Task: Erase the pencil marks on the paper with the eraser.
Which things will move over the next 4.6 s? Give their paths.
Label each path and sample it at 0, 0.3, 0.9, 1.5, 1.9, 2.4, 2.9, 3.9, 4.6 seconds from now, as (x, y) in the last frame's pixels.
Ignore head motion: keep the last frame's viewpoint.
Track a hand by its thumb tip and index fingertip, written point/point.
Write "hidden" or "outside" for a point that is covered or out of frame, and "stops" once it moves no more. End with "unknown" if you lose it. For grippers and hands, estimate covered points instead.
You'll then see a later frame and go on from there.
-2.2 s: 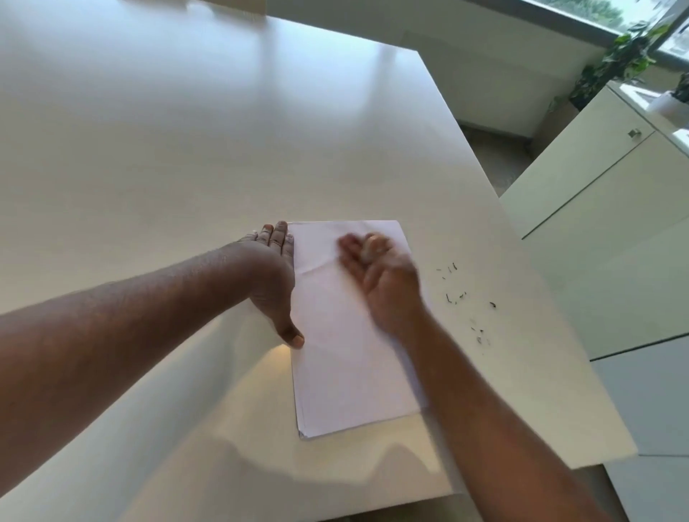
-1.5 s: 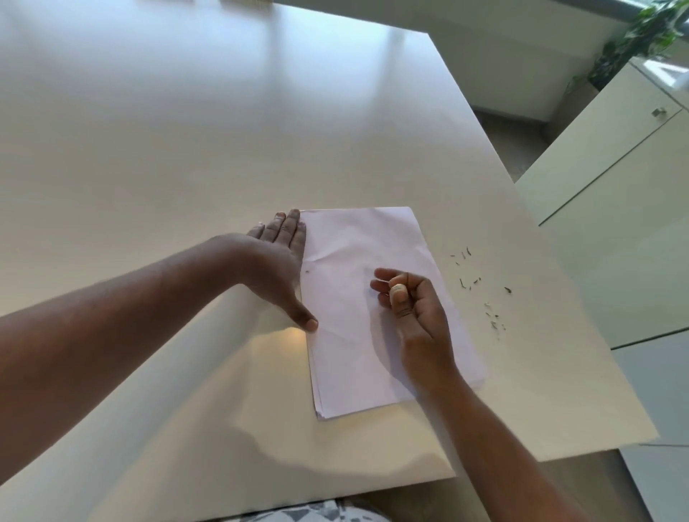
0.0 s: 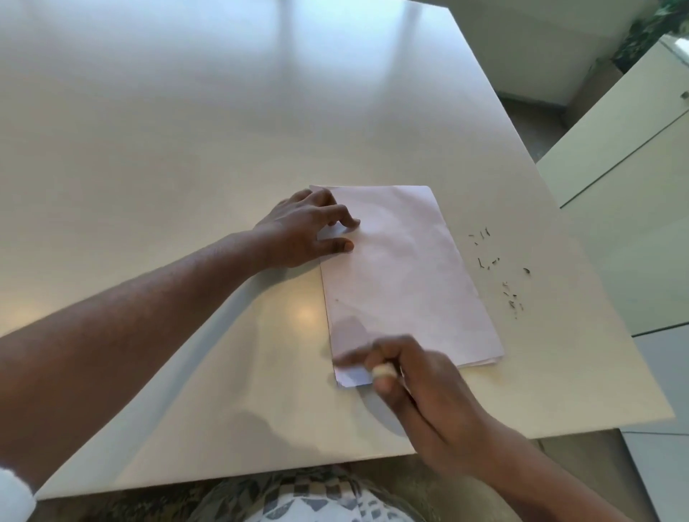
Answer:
small whitish eraser: (383, 371) (345, 388) (405, 434) (449, 448) (385, 450) (384, 444) (421, 430) (481, 418) (486, 422)
left hand: (352, 243)/(355, 220) (353, 242)/(356, 219) (347, 238)/(354, 218) (351, 249)/(352, 219) (367, 287)/(349, 219) stops
right hand: (377, 361)/(363, 352) (339, 383)/(331, 374) (389, 425)/(369, 390) (432, 435)/(404, 411) (371, 441)/(349, 396) (379, 430)/(357, 397) (413, 421)/(394, 385) (469, 411)/(461, 389) (474, 411)/(468, 400)

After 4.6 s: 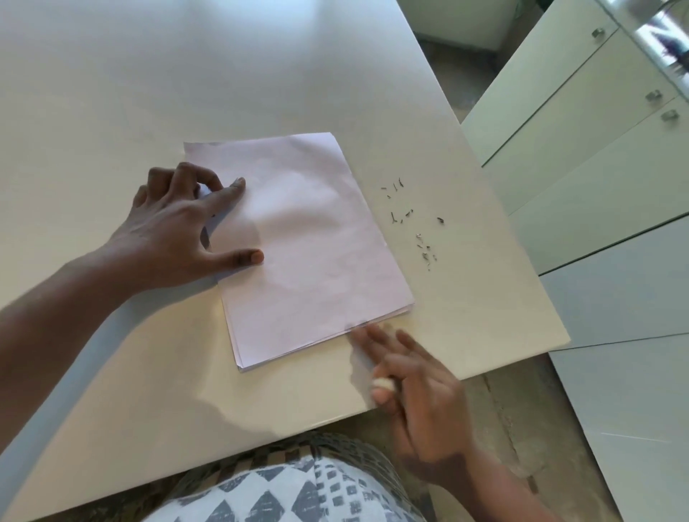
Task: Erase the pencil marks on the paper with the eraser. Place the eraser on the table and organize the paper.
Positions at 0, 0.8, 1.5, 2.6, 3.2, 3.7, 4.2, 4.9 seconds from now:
stack of white paper: (291, 242) (291, 242) (291, 242) (298, 244) (298, 245) (299, 241) (290, 211) (271, 77)
small whitish eraser: (384, 384) (470, 275) (312, 111) stops
left hand: (259, 254)/(240, 182) (260, 256)/(242, 183) (258, 256)/(239, 177) (259, 255)/(236, 177) (259, 256)/(235, 177) (260, 253)/(236, 172) (201, 159)/(214, 190) (172, 118)/(184, 151)
right hand: (380, 373)/(373, 363) (462, 268)/(463, 263) (306, 110)/(317, 107) (324, 173)/(362, 190) (303, 174)/(334, 123) (319, 189)/(337, 176) (339, 191)/(344, 170) (337, 164)/(338, 144)

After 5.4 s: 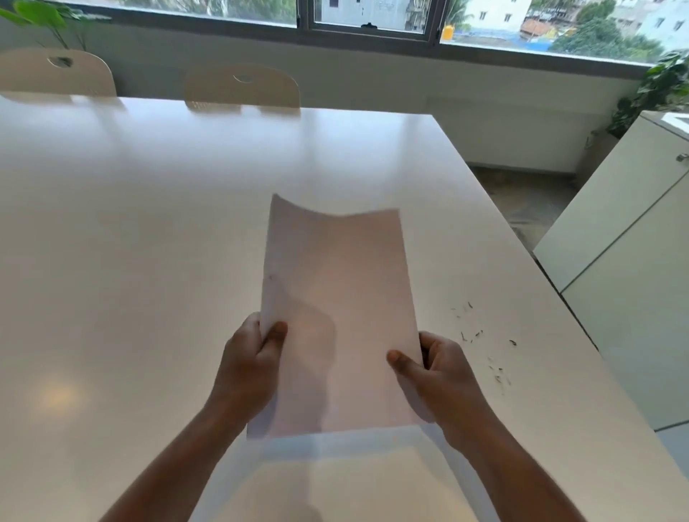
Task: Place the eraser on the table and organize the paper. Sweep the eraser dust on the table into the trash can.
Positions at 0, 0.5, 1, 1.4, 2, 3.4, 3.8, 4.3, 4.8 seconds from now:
stack of white paper: (339, 323) (322, 370) (318, 368) (314, 368) (311, 368) (314, 362) stops
left hand: (281, 318)/(283, 332) (249, 361)/(251, 384) (248, 357)/(244, 381) (249, 357)/(239, 381) (337, 310)/(326, 313) (363, 335)/(349, 295) (367, 337)/(348, 292) stops
right hand: (391, 353)/(389, 352) (376, 391)/(372, 377) (394, 375)/(389, 382) (389, 370)/(385, 374) (424, 364)/(412, 353) (435, 369)/(439, 327) (441, 386)/(449, 339) (412, 462)/(412, 388) (404, 326)/(423, 298)

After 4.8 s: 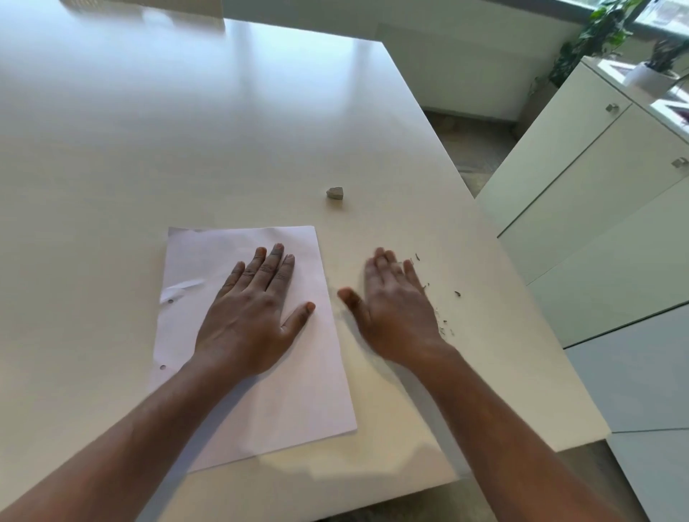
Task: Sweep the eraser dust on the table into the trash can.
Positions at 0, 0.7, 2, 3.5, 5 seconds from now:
dark eraser dust: (436, 296) (436, 296) hidden (431, 308) (465, 302)
left hand: (308, 300)/(287, 251) (307, 299)/(287, 250) (310, 294)/(304, 250) (330, 302)/(304, 266) (331, 303)/(306, 262)
right hand: (346, 286)/(369, 252) (300, 255)/(327, 218) (426, 315)/(402, 270) (426, 352)/(436, 287) (365, 376)/(370, 310)

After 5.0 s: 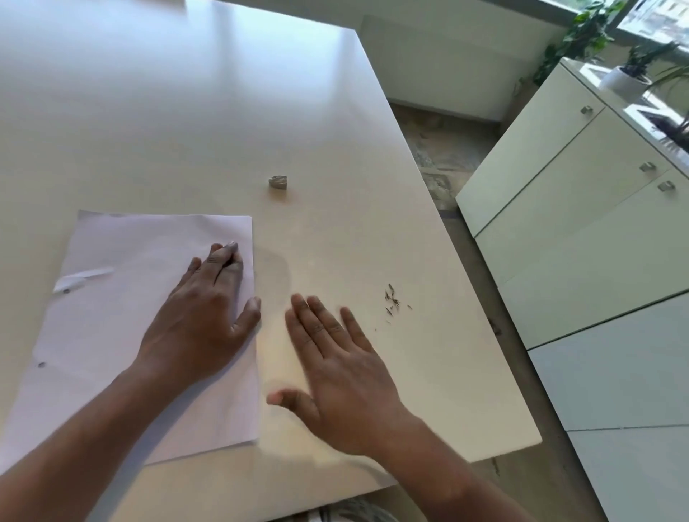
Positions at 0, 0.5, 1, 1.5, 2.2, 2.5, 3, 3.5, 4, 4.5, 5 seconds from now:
dark eraser dust: (392, 302) (392, 302) (392, 302) (392, 302) (392, 302) (397, 302) (406, 301) (415, 300) stops
left hand: (254, 299)/(235, 254) (254, 301)/(234, 256) (253, 298)/(235, 255) (253, 298)/(237, 250) (264, 296)/(246, 244) (270, 297)/(251, 242) (272, 298)/(256, 242) (272, 298)/(257, 244) (273, 299)/(266, 249) (352, 330)/(328, 263) (352, 351)/(324, 260)
right hand: (276, 380)/(296, 308) (254, 374)/(273, 299) (272, 362)/(292, 291) (287, 313)/(318, 258) (294, 353)/(314, 291) (363, 334)/(385, 281) (380, 342)/(394, 285) (359, 363)/(374, 304) (366, 363)/(382, 305) (373, 358)/(390, 302) (333, 370)/(328, 309)

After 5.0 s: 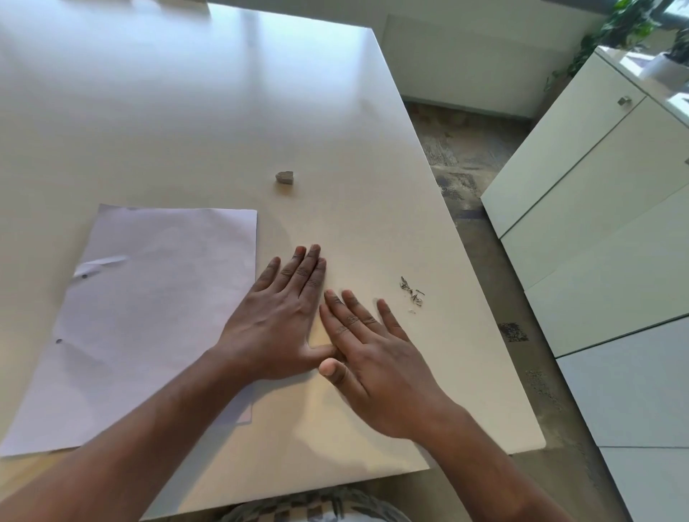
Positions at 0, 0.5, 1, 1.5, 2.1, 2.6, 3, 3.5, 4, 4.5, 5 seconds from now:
left hand: (347, 342)/(323, 252) (356, 345)/(322, 251) (358, 345)/(323, 251) (356, 343)/(321, 252) (356, 346)/(324, 254) (380, 353)/(341, 258) (386, 349)/(345, 257) (391, 347)/(345, 255) (388, 345)/(345, 255) (405, 352)/(366, 258) (402, 348)/(367, 258)
right hand: (322, 357)/(325, 299) (347, 336)/(355, 284) (377, 327)/(395, 273) (402, 321)/(395, 273) (436, 331)/(429, 275) (394, 373)/(391, 314) (379, 358)/(370, 306) (385, 350)/(381, 297) (395, 316)/(392, 269) (396, 324)/(393, 277) (403, 304)/(404, 265)

